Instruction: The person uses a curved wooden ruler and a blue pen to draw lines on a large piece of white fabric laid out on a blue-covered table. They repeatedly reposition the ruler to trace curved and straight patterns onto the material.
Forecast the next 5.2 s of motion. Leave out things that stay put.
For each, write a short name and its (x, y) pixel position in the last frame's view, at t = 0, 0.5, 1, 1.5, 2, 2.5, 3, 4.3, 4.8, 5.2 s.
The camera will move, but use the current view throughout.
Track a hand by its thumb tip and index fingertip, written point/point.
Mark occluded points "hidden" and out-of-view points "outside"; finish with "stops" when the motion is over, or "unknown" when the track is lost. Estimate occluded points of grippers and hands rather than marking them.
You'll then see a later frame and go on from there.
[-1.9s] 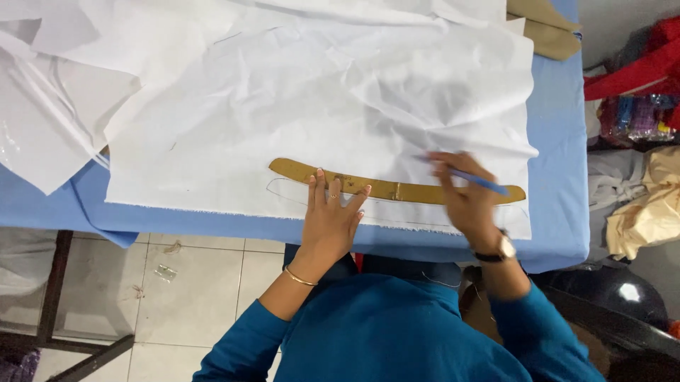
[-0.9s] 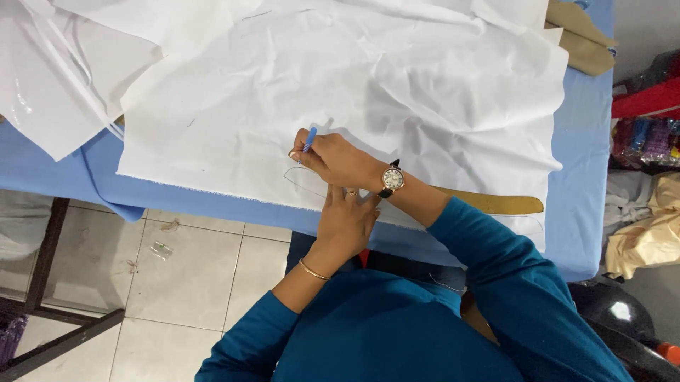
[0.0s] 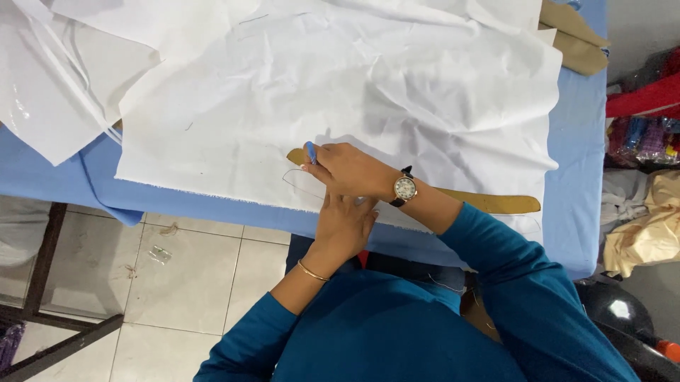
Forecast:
blue pen: (311, 154) (296, 146) (294, 143) (295, 144) (293, 147) (295, 149) (306, 157) (296, 140) stops
right hand: (304, 166)/(319, 171) (288, 161)/(299, 159) (284, 156)/(292, 153) (283, 156)/(287, 151) (284, 159)/(293, 155) (288, 162)/(298, 155) (308, 169)/(313, 158) (284, 151)/(289, 152) stops

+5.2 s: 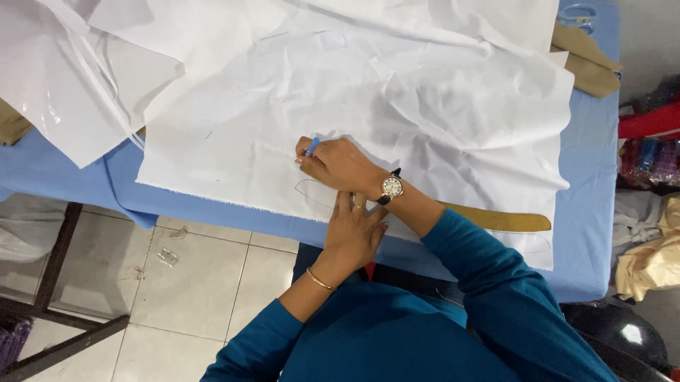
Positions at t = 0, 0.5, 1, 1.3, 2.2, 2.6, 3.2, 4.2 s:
right hand: (297, 159)/(305, 158) (297, 158)/(303, 157) (298, 161)/(308, 163) (297, 161)/(306, 161) (297, 160)/(305, 159) (304, 150)/(307, 150) (313, 151)/(316, 150) (302, 154)/(313, 156)

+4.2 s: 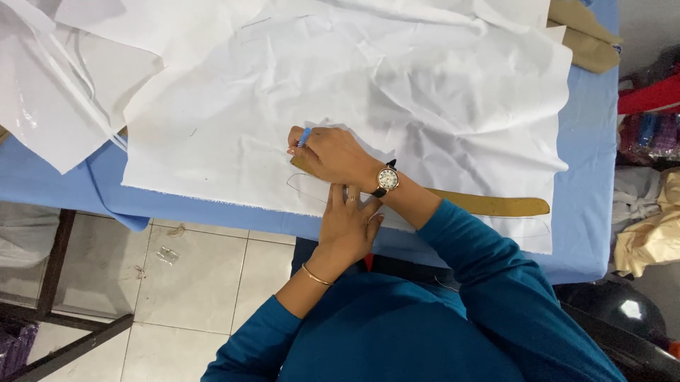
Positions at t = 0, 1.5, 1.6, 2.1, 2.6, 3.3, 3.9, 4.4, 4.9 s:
blue pen: (303, 139) (336, 150) (346, 148) (373, 155) (347, 143) (373, 148) (459, 181) (449, 183) (466, 184)
right hand: (290, 151)/(303, 152) (324, 157)/(329, 155) (331, 158)/(337, 157) (353, 164)/(366, 171) (333, 154)/(339, 154) (360, 155)/(360, 158) (438, 182)/(437, 184) (430, 181)/(429, 184) (444, 185)/(446, 186)

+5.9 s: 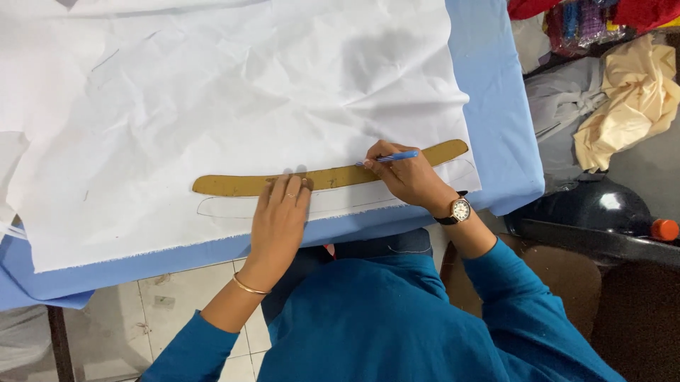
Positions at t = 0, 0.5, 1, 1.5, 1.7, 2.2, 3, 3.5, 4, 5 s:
blue pen: (390, 158) (390, 160) (393, 160) (391, 158) (388, 159) (348, 164) (357, 165) (359, 165) (373, 162) (441, 155)
left hand: (298, 206)/(305, 190) (321, 208)/(342, 178) (326, 217)/(349, 179) (326, 215)/(350, 180) (326, 214)/(349, 181) (325, 215)/(340, 189) (328, 216)/(335, 192) (326, 214)/(338, 189) (323, 214)/(341, 187) (320, 213)/(350, 180)
right hand: (371, 160)/(368, 163) (371, 162)/(370, 164) (370, 160)/(370, 163) (368, 160)/(369, 162) (368, 160)/(368, 164) (328, 166)/(329, 171) (334, 165)/(337, 170) (335, 166)/(338, 170) (349, 163)/(353, 167) (415, 151)/(418, 154)

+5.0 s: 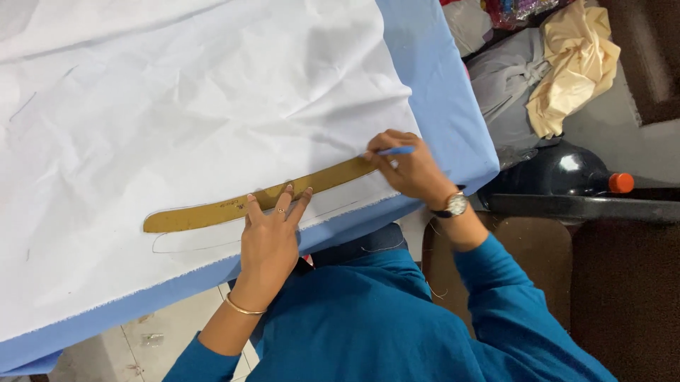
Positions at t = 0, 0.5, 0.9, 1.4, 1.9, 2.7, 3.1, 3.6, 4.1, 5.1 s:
blue pen: (390, 152) (403, 148) (432, 135) (430, 139) (433, 141) (434, 141) (435, 138) (446, 134) (437, 139) (402, 147)
left hand: (282, 228)/(307, 190) (280, 227)/(306, 191) (282, 225)/(307, 191) (281, 214)/(325, 186) (279, 211)/(328, 188) (271, 194)/(333, 179) (283, 191)/(355, 173) stops
right hand: (364, 152)/(368, 154) (379, 148)/(382, 150) (406, 131)/(409, 136) (407, 134)/(412, 142) (408, 135)/(411, 142) (409, 135)/(412, 142) (410, 133)/(413, 140) (421, 129)/(425, 134) (420, 132)/(424, 139) (382, 148)/(387, 151)

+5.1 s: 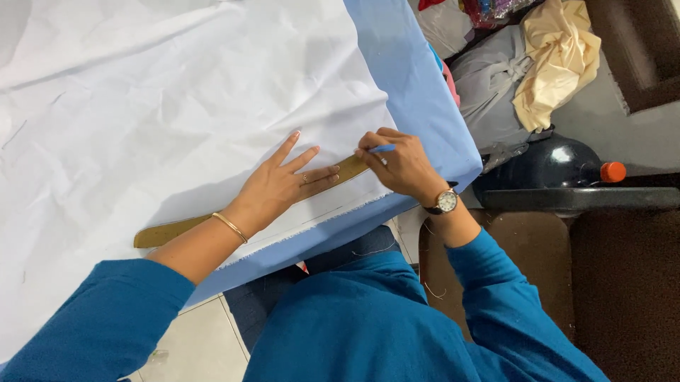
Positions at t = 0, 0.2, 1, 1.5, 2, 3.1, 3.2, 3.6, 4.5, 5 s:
blue pen: (378, 149) (399, 144) (424, 143) (410, 139) (402, 133) (408, 148) (405, 149) (358, 170) (391, 143) (343, 174)
left hand: (270, 197)/(334, 180) (273, 196)/(335, 180) (271, 194)/(333, 179) (271, 193)/(334, 179) (269, 194)/(335, 180) (274, 194)/(332, 179) (274, 193)/(333, 178) (276, 194)/(333, 179) (273, 192)/(335, 178) (292, 185)/(329, 178)
right hand: (359, 150)/(364, 154) (377, 143)/(381, 146) (404, 136)/(409, 143) (397, 134)/(404, 144) (390, 131)/(396, 137) (395, 142)/(399, 150) (392, 143)/(396, 152) (347, 171)/(350, 171) (374, 147)/(377, 152) (318, 181)/(321, 182)

